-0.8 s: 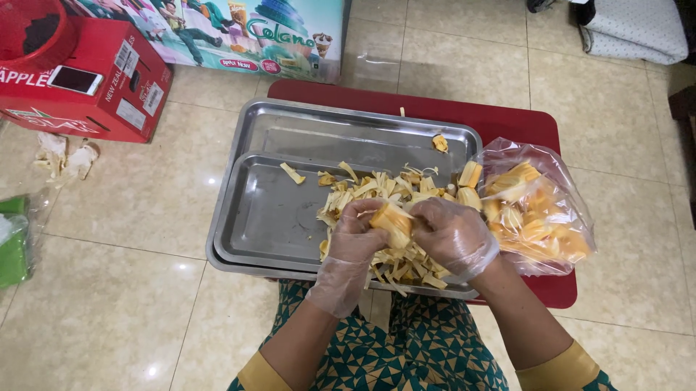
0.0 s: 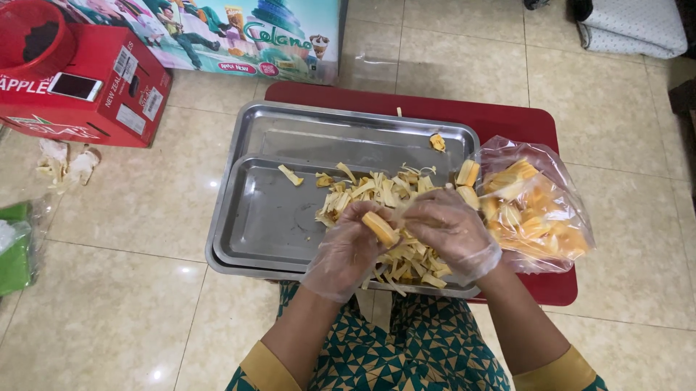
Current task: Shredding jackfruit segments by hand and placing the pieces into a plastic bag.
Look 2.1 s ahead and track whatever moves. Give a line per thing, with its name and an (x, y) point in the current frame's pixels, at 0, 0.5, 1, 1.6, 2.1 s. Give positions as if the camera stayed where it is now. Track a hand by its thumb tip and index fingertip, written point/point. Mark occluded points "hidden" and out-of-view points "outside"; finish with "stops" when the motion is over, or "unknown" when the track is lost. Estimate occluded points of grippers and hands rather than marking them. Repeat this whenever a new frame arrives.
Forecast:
yellow jackfruit segment: (380, 228) (373, 231) (359, 209) (393, 214) (578, 145)
left hand: (379, 233)/(375, 208) (374, 225)/(366, 212) (362, 227)/(352, 204) (392, 230)/(376, 208) (412, 228)/(395, 193)
right hand: (408, 223)/(401, 211) (415, 218)/(408, 205) (407, 222)/(405, 193) (404, 237)/(409, 189) (561, 166)/(578, 153)

